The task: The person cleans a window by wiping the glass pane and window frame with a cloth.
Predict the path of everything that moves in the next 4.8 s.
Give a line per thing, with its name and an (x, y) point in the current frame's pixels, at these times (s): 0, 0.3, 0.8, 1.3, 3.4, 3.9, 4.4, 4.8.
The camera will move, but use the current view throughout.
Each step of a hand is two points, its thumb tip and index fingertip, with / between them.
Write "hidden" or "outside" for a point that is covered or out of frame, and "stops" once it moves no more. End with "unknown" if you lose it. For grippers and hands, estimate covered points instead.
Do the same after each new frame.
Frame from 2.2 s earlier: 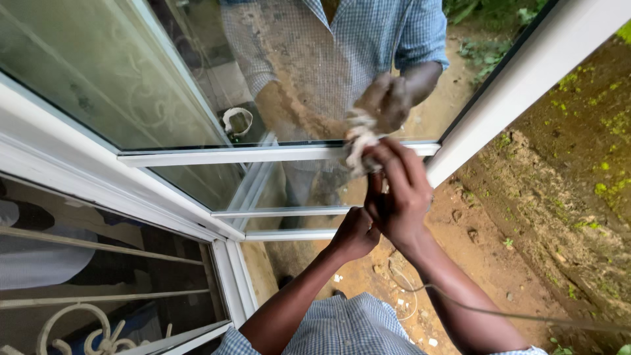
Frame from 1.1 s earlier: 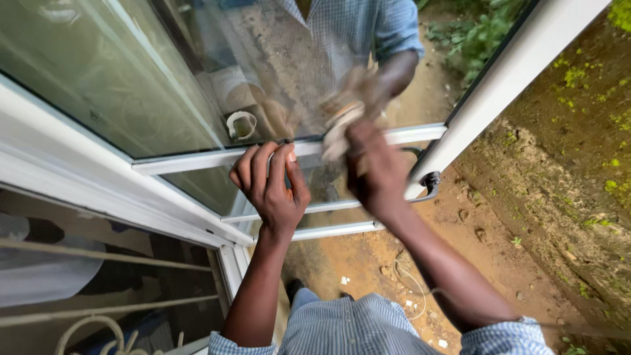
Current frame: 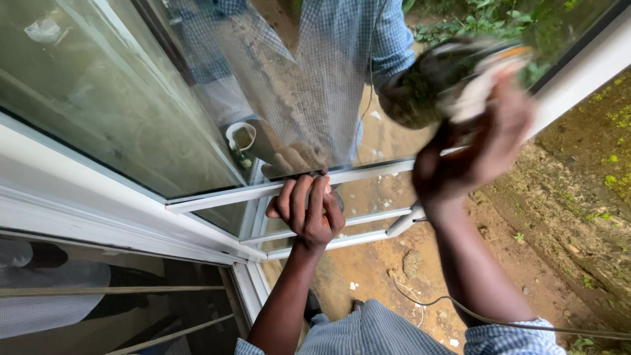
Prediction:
off-white cloth with orange patch: (483, 87) (321, 175) (346, 118) (565, 8) hidden (244, 99) (200, 95) (359, 5)
left hand: (324, 187)/(324, 177) (333, 190)/(326, 177) (307, 190)/(309, 182) (237, 199)/(236, 186) (189, 199)/(181, 177) (162, 205)/(160, 183) (160, 209)/(154, 182) (131, 221)/(132, 199)
right hand: (459, 109)/(492, 87) (346, 182)/(332, 160) (368, 145)/(368, 114) (496, 50)/(529, 20) (495, 19)/outside (258, 144)/(248, 94) (243, 118)/(206, 88) (306, 53)/(301, 30)

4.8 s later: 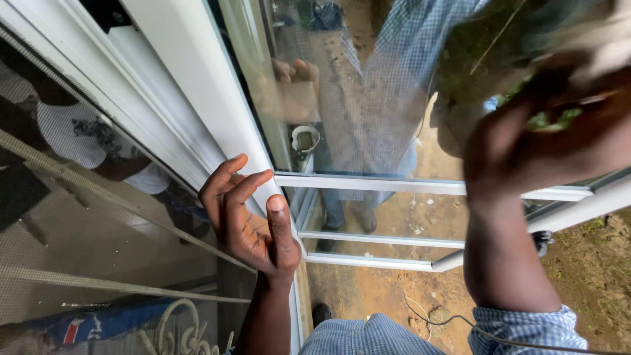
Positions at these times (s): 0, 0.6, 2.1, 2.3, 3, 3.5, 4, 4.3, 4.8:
off-white cloth with orange patch: (596, 51) (341, 124) (258, 102) (460, 27) (189, 60) (251, 183) (222, 105) (229, 99) (243, 89)
left hand: (274, 198)/(267, 176) (277, 201)/(267, 175) (252, 210)/(245, 184) (253, 209)/(248, 185) (237, 210)/(232, 189) (203, 234)/(205, 218) (201, 244)/(206, 234) (205, 243)/(211, 234) (217, 239)/(223, 232)
right hand: (498, 81)/(507, 59) (355, 153)/(347, 114) (303, 124)/(277, 82) (442, 58)/outside (258, 96)/(199, 37) (275, 208)/(251, 168) (266, 128)/(233, 95) (260, 230)/(242, 208) (295, 94)/(256, 53)

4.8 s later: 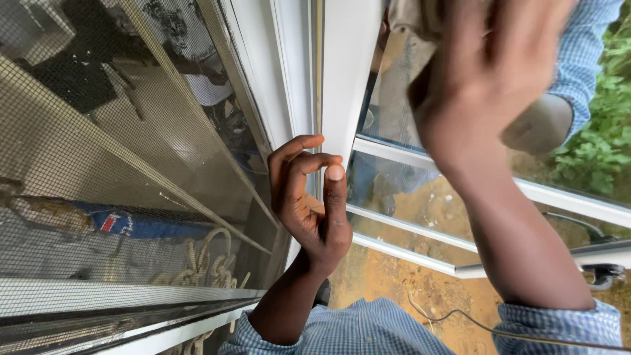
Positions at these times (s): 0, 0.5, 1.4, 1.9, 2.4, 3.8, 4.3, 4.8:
off-white cloth with orange patch: (414, 18) (365, 151) (407, 120) (369, 127) (459, 45) (521, 60) outside (403, 124)
left hand: (335, 166)/(336, 163) (346, 165)/(346, 162) (356, 170)/(353, 171) (368, 164)/(362, 164) (364, 160)/(359, 163) (401, 151)/(394, 154) (372, 142)/(375, 149) (375, 148)/(373, 156)
right hand: (463, 36)/outside (383, 171)/(375, 136) (428, 133)/(416, 103) (385, 145)/(380, 115) (482, 73)/(479, 7) (539, 93)/(567, 71) (562, 96)/(604, 42) (420, 137)/(411, 103)

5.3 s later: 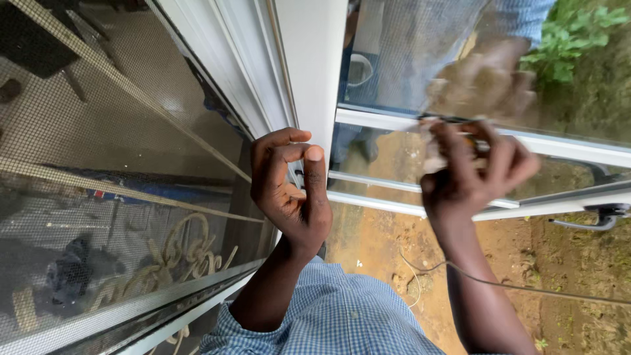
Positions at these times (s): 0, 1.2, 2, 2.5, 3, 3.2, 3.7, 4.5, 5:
off-white cloth with orange patch: (446, 146) (398, 152) (309, 177) (283, 192) (267, 180) (277, 145) (254, 196) (247, 160) (225, 123)
left hand: (316, 148)/(314, 155) (312, 163)/(304, 165) (240, 218)/(237, 219) (216, 219)/(213, 220) (196, 211)/(193, 212) (194, 208)/(191, 211) (197, 202)/(194, 206) (183, 198)/(179, 203) (174, 199)/(170, 204)
right hand: (445, 138)/(435, 123) (394, 145)/(396, 131) (315, 187)/(308, 156) (284, 190)/(275, 174) (273, 180)/(255, 166) (277, 149)/(268, 142) (255, 198)/(243, 188) (254, 164)/(231, 149) (214, 133)/(211, 119)

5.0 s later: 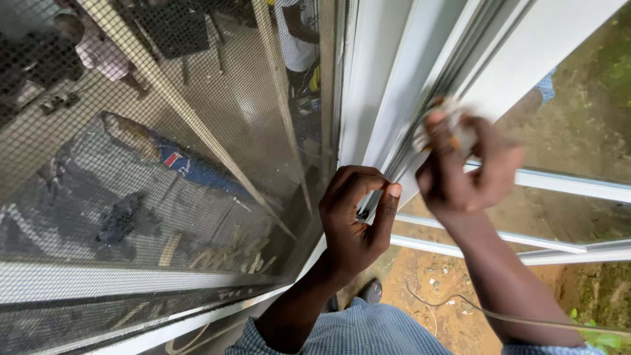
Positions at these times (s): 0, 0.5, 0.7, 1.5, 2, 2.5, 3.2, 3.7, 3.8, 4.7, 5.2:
off-white cloth with orange patch: (446, 126) (483, 67) (453, 108) (507, 104) (439, 154) (474, 120) (511, 125) (547, 130) outside (532, 106) (441, 181)
left hand: (395, 184)/(384, 188) (399, 177)/(389, 183) (394, 177)/(386, 182) (397, 185)/(387, 194) (409, 186)/(397, 193) (422, 177)/(412, 180) (539, 182)/(521, 107) (521, 169)/(504, 113) (529, 175)/(514, 117) (462, 182)/(450, 146) (399, 199)/(393, 189)
right hand: (425, 133)/(433, 120) (459, 93)/(471, 69) (439, 111)/(452, 98) (505, 124)/(510, 98) (445, 162)/(440, 146) (469, 123)/(477, 112) unknown

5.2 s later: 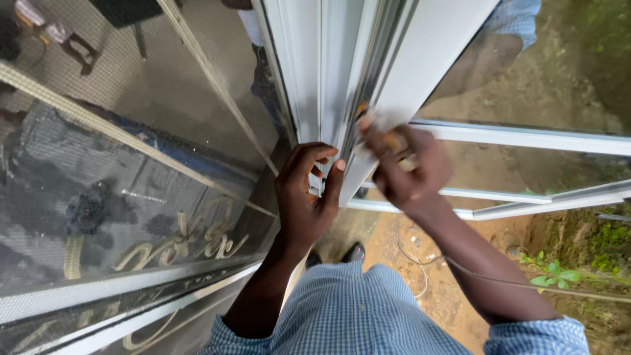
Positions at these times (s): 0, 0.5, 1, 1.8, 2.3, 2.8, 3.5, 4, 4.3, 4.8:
off-white cloth with orange patch: (383, 138) (366, 179) (370, 169) (353, 172) (358, 149) (372, 162) (363, 147) (362, 174) (387, 141) (360, 178)
left hand: (341, 160)/(335, 151) (353, 180)/(349, 173) (339, 178)/(335, 171) (342, 184)/(335, 167) (353, 178)/(352, 149) (367, 171)/(354, 146) (358, 148)/(367, 143) (359, 170)/(368, 165) (371, 143)/(384, 139) (360, 177)/(367, 174)
right hand: (372, 148)/(363, 127) (354, 184)/(355, 176) (367, 166)/(365, 160) (346, 174)/(343, 167) (358, 171)/(360, 160) (391, 185)/(390, 173) (395, 192)/(398, 178) (405, 186)/(406, 176) (406, 188)/(405, 180) (410, 191)/(408, 186)

